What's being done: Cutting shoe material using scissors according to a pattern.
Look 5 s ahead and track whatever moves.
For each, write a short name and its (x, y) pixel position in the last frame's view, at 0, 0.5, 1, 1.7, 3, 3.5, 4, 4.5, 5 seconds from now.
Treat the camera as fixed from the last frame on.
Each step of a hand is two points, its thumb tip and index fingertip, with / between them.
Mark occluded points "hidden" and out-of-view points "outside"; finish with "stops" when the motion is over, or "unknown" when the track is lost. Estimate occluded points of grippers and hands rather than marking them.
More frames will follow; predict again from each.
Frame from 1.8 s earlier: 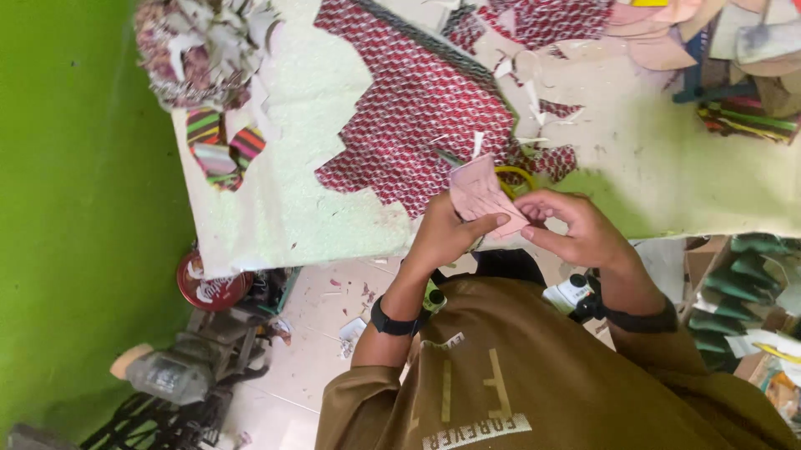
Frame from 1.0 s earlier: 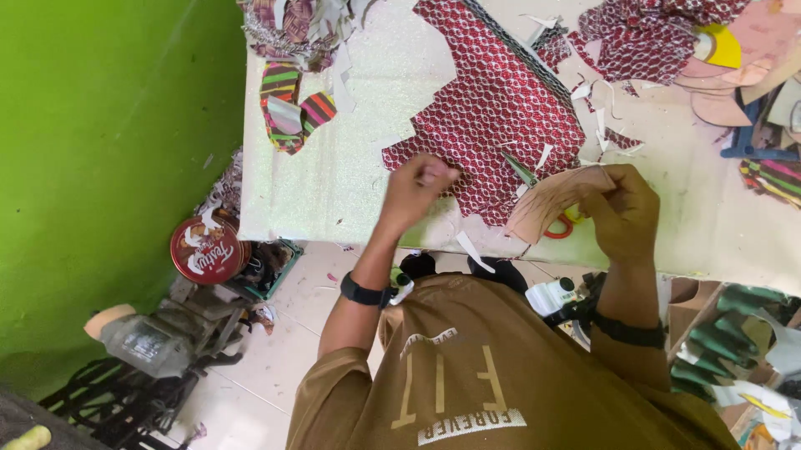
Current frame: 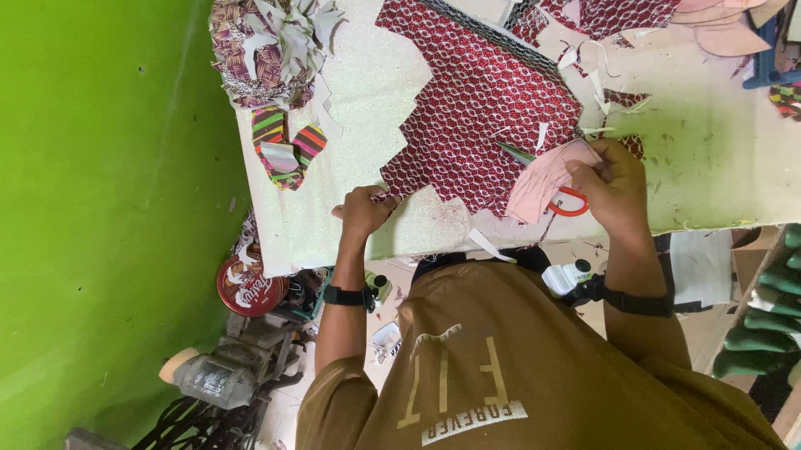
pink curved pattern template: (547, 176) (489, 163) (454, 156) (478, 170) (412, 167) stops
red patterned fabric sheet: (482, 110) (488, 111) (492, 91) (481, 111) stops
left hand: (398, 202)/(386, 197) (370, 195)/(372, 195) (372, 196)/(372, 193) (391, 186)/(380, 182) (379, 201)/(388, 181) (380, 192)/(387, 183) (392, 176)/(387, 183) (388, 177)/(389, 177) (399, 170)/(390, 174)
right hand: (573, 165)/(579, 148) (516, 159)/(515, 153) (484, 147)/(479, 147) (511, 166)/(513, 159) (439, 158)/(441, 155) (440, 161)/(443, 159) (436, 162)/(441, 161) stops

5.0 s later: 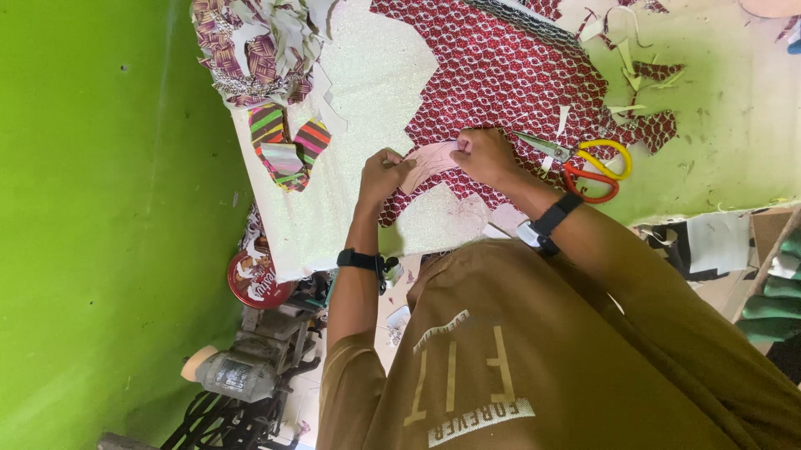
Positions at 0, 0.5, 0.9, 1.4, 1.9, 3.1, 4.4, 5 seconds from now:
pink curved pattern template: (427, 162) (428, 167) (428, 169) (431, 170) (428, 175) (472, 193) (461, 172) (495, 187)
red patterned fabric sheet: (504, 90) (503, 89) (503, 90) (507, 91) (508, 101) (535, 113) (479, 79) (465, 102)
scissors with red and yellow handles: (569, 156) (569, 156) (569, 156) (569, 156) (569, 156) (570, 163) (670, 142) (582, 206)
left hand: (413, 162)/(403, 166) (422, 164)/(409, 164) (433, 168)/(414, 160) (432, 170)/(423, 167) (442, 166)/(432, 163) (491, 175)/(485, 149) (462, 150)/(452, 150) (488, 171)/(484, 171)
right hand: (452, 153)/(457, 152) (452, 157)/(458, 157) (455, 159)/(461, 159) (457, 158)/(462, 157) (455, 161)/(462, 159) (599, 197)/(612, 159) (688, 157)/(705, 148) (592, 233)/(588, 218)

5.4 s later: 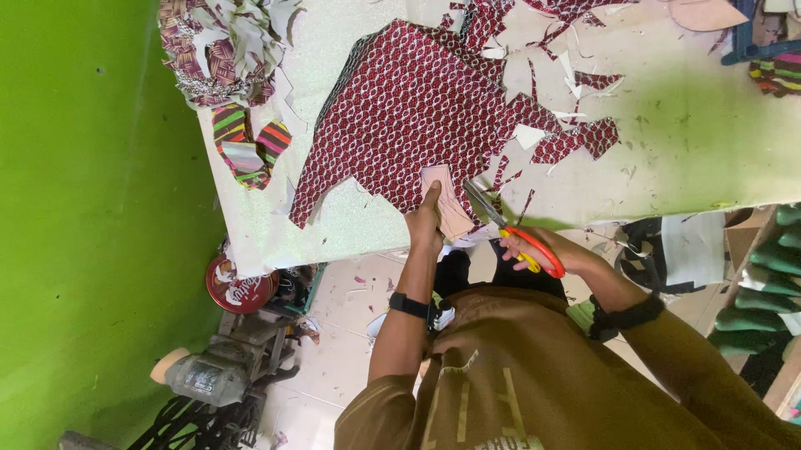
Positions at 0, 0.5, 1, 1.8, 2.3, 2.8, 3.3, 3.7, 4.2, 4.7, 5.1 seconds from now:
pink curved pattern template: (444, 202) (450, 208) (453, 210) (457, 204) (458, 205) (459, 207) (459, 208) (461, 210) stops
red patterned fabric sheet: (413, 115) (424, 122) (427, 121) (426, 118) (423, 122) (421, 126) (418, 126) (419, 129) stops
scissors with red and yellow handles: (504, 226) (493, 223) (490, 227) (489, 224) (488, 229) (488, 230) (487, 229) (487, 228) (490, 226) (490, 220) (491, 218)
left hand: (437, 188)/(437, 195) (444, 191)/(443, 191) (447, 193)/(441, 189) (452, 190)/(436, 180) (452, 191)/(441, 189) (453, 193)/(443, 189) (453, 194)/(440, 193) (454, 196)/(441, 190) stops
right hand: (511, 237)/(503, 238) (503, 225)/(490, 242) (498, 229)/(489, 245) (492, 226)/(485, 243) (485, 229)/(487, 252) (481, 235)/(493, 259) (475, 238)/(490, 260) (478, 236)/(481, 254) (479, 239)/(479, 252) (480, 235)/(487, 251) (483, 229)/(487, 249)

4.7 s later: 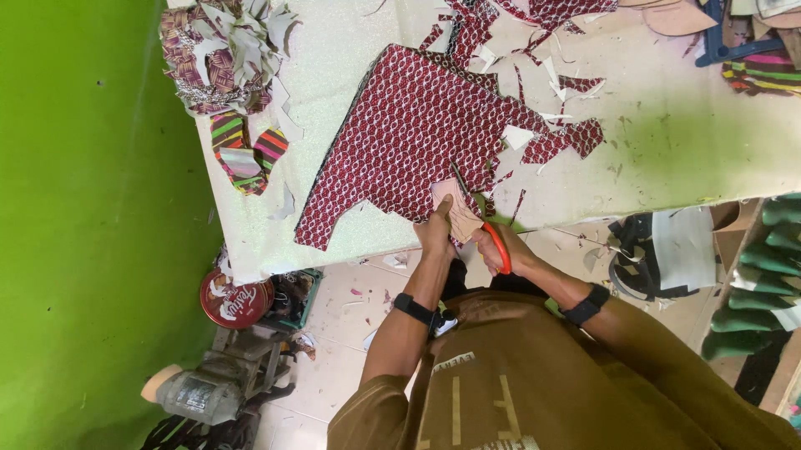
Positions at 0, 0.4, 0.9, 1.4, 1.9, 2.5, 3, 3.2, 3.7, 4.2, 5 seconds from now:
pink curved pattern template: (456, 210) (457, 210) (456, 211) (458, 211) (459, 209) (454, 209) (456, 203) (461, 202) (474, 204) (480, 210) (487, 208)
red patterned fabric sheet: (413, 132) (415, 134) (416, 134) (418, 135) (421, 133) (420, 131) (423, 119) (430, 115) (452, 108) (458, 112) (449, 112)
scissors with red and yellow handles: (482, 219) (483, 218) (483, 215) (484, 214) (483, 208) (499, 215) (540, 200) (584, 179) (562, 142) (549, 136) (528, 145)
left hand: (450, 198)/(444, 195) (451, 197)/(443, 193) (451, 196)/(443, 191) (453, 195)/(446, 191) (454, 195)/(449, 191) (449, 194)/(433, 187) (450, 187)/(446, 184) (453, 183)/(452, 179) (466, 185)/(467, 184) (472, 191)/(472, 193) (478, 189)/(470, 183)
right hand: (473, 232)/(481, 247) (476, 227)/(481, 246) (481, 225)/(481, 241) (481, 228)/(484, 242) (478, 222)/(484, 236) (517, 228)/(502, 239) (563, 208)/(554, 223) (639, 175)/(596, 200) (610, 119)/(582, 167) (595, 119)/(567, 160) (567, 128)/(550, 166)

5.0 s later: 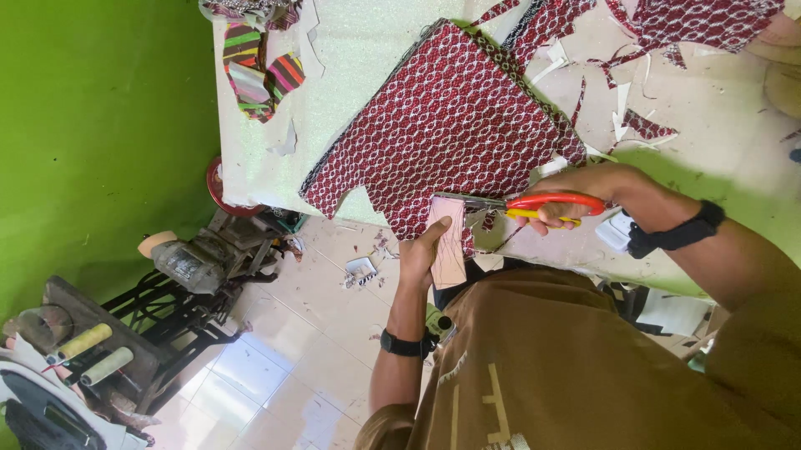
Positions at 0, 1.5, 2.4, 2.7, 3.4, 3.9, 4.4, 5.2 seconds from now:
pink curved pattern template: (447, 243) (444, 236) (440, 228) (440, 229) (447, 236) (449, 239) (449, 236) (445, 226)
scissors with red and yellow handles: (506, 206) (499, 205) (500, 199) (498, 200) (488, 200) (485, 200) (484, 199) (538, 180)
left hand: (445, 223)/(442, 210) (444, 217)/(431, 195) (443, 206)/(434, 197) (442, 210)/(432, 207) (448, 216)/(438, 199) (452, 220)/(441, 200) (453, 218)/(444, 201) (447, 207)/(439, 188)
right hand: (545, 215)/(522, 230) (545, 208)/(522, 232) (532, 225)/(520, 220) (519, 209)/(526, 216) (510, 218)/(506, 220) (509, 227)/(505, 217) (509, 219)/(514, 216) (566, 209)/(545, 204)

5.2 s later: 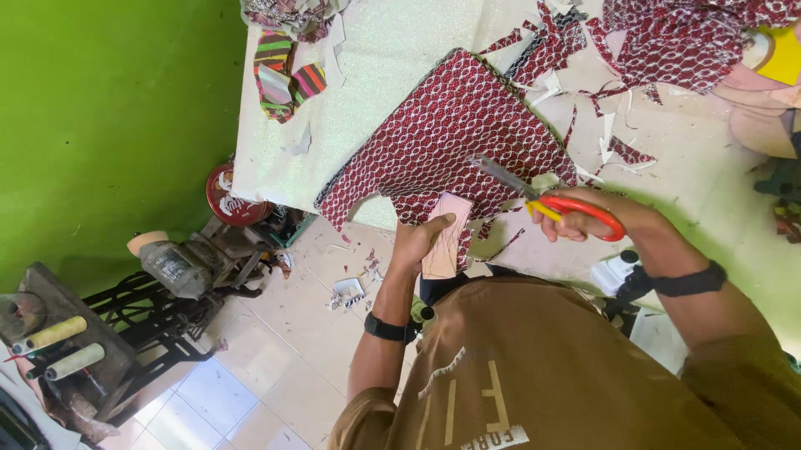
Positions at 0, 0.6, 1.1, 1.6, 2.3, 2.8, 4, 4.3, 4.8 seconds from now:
pink curved pattern template: (446, 236) (373, 152) (276, 21) (328, 198) (334, 208) (353, 199) (368, 200) (367, 203) (360, 204)
red patterned fabric sheet: (457, 144) (433, 114) outside (401, 150) (388, 143) (404, 142) (425, 151) (425, 148) (419, 147)
scissors with red and yellow handles: (534, 198) (549, 177) (532, 206) (432, 220) (384, 176) (398, 161) (421, 163) (420, 170) (415, 174)
left hand: (449, 217)/(443, 201) (383, 122)/(375, 128) (307, 1)/outside (344, 193)/(364, 163) (343, 201)/(363, 166) (348, 192)/(350, 193) (368, 215)/(367, 208) (355, 211)/(359, 212) (344, 210)/(349, 219)
right hand: (559, 224)/(539, 222) (537, 212)/(540, 193) (506, 229)/(516, 202) (423, 246)/(430, 222) (367, 198)/(384, 189) (379, 193)/(394, 179) (401, 198)/(417, 186) (398, 202)/(413, 191) (393, 206)/(410, 194)

